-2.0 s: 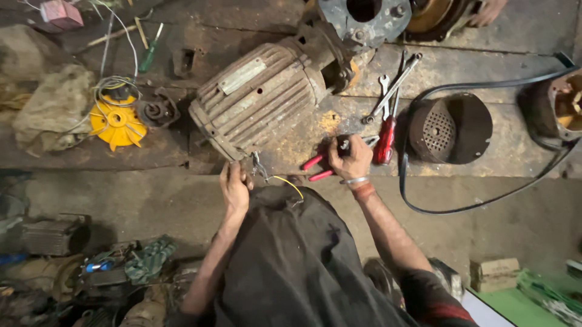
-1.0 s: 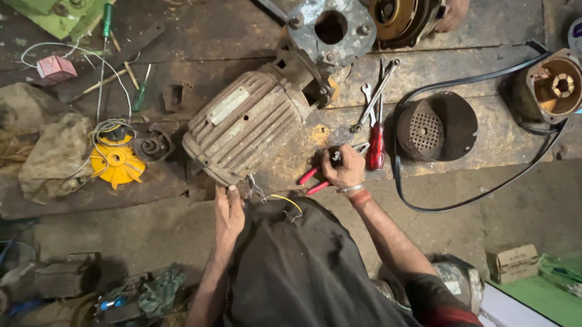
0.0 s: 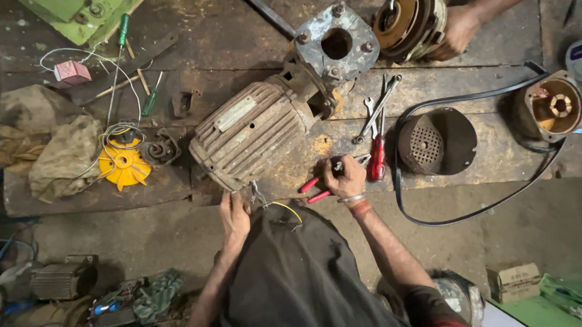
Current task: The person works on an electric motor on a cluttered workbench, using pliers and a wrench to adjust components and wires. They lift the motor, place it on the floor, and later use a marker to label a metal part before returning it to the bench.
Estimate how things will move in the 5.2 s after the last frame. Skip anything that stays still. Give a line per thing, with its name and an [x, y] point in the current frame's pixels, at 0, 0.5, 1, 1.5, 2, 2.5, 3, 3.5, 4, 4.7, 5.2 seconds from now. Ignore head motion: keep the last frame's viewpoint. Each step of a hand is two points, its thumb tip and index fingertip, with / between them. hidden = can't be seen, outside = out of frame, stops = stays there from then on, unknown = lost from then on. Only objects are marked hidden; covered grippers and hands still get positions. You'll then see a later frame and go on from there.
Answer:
small silver open-end wrench: [338, 166] [338, 167] [337, 166] [337, 166] [338, 165] [338, 165] [337, 165] [337, 164] [329, 154] [333, 139] [333, 139]
left hand: [235, 191]/[242, 188] [235, 194]/[234, 187] [235, 192]/[232, 188] [235, 190]/[236, 187] [232, 191]/[237, 196] [232, 189]/[237, 186] [232, 189]/[240, 196] [235, 187]/[235, 196] [235, 186]/[238, 191] [231, 182]/[229, 179] [232, 182]/[232, 177]
right hand: [329, 161]/[335, 163] [327, 161]/[334, 163] [328, 162]/[334, 163] [327, 161]/[334, 162] [329, 160]/[335, 162] [328, 160]/[335, 163] [328, 160]/[334, 162] [327, 161]/[334, 162] [325, 162]/[334, 149] outside/[564, 76] [576, 70]/[545, 51]

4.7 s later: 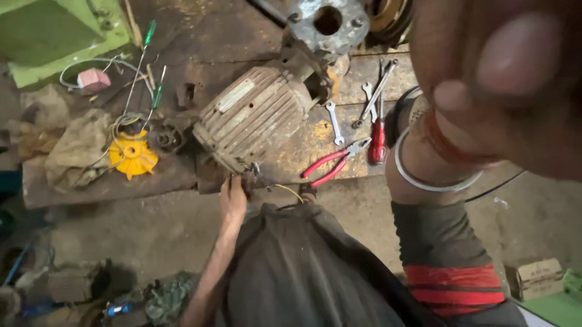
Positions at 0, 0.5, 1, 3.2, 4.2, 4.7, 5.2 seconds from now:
left hand: [236, 172]/[235, 170] [237, 172]/[238, 168] [238, 173]/[237, 167] outside [240, 183]/[240, 186] [235, 178]/[237, 184] [239, 175]/[242, 172]
right hand: outside/[556, 23] [568, 17]/[535, 1] outside [561, 19]/[508, 27] [337, 154]/[337, 157] stops

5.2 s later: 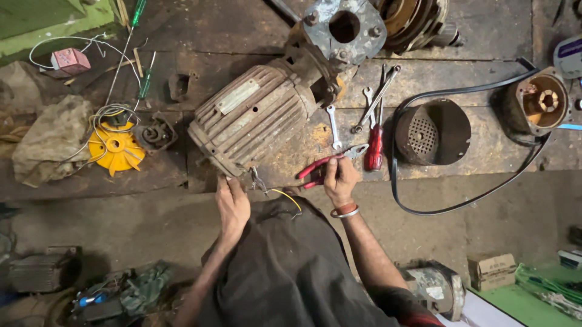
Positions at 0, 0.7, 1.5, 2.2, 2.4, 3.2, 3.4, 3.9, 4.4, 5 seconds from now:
left hand: [234, 176]/[236, 172] [229, 172]/[237, 172] [231, 178]/[235, 185] [228, 178]/[236, 182] [232, 175]/[236, 181] [227, 174]/[235, 186] [223, 177]/[235, 187] [228, 177]/[235, 187] [226, 177]/[237, 187] [228, 178]/[233, 182]

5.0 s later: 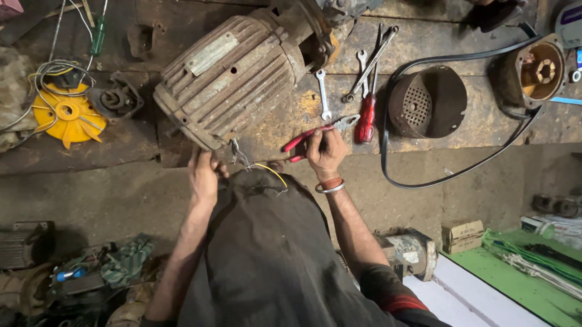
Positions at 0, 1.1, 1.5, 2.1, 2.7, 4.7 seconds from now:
ribbed electric motor with pump flange: [240, 70] [240, 70] [240, 70] [240, 70] [240, 70] [227, 75]
left hand: [206, 150]/[212, 155] [209, 149]/[222, 155] [214, 154]/[217, 143] [212, 152]/[222, 163] [205, 148]/[216, 162] [194, 61]/[198, 40]

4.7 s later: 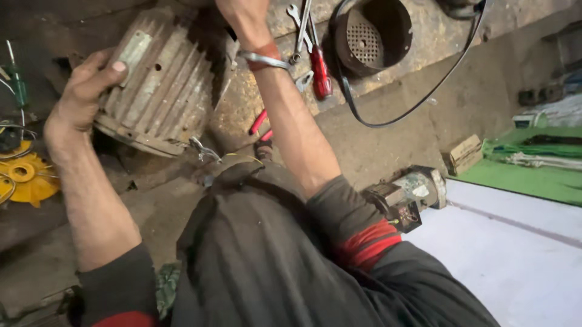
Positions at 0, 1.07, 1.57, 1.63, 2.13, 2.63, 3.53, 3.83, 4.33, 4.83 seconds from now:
ribbed electric motor with pump flange: [164, 74] [192, 83] [201, 74] [202, 75] [205, 73] [205, 73] [205, 73] [205, 76] [207, 74] [205, 101]
red-handled pliers: [266, 119] [266, 119] [266, 119] [299, 93] [305, 68] [313, 59] [308, 66] stops
small silver open-end wrench: [268, 62] [268, 62] [268, 62] [268, 62] [268, 62] [270, 44] [279, 35] stops
left hand: [122, 71]/[122, 50] [164, 112]/[151, 108] [144, 86]/[140, 76] [150, 84]/[147, 74] [158, 123]/[150, 117] [167, 139]/[167, 132] outside outside outside [68, 11]/outside

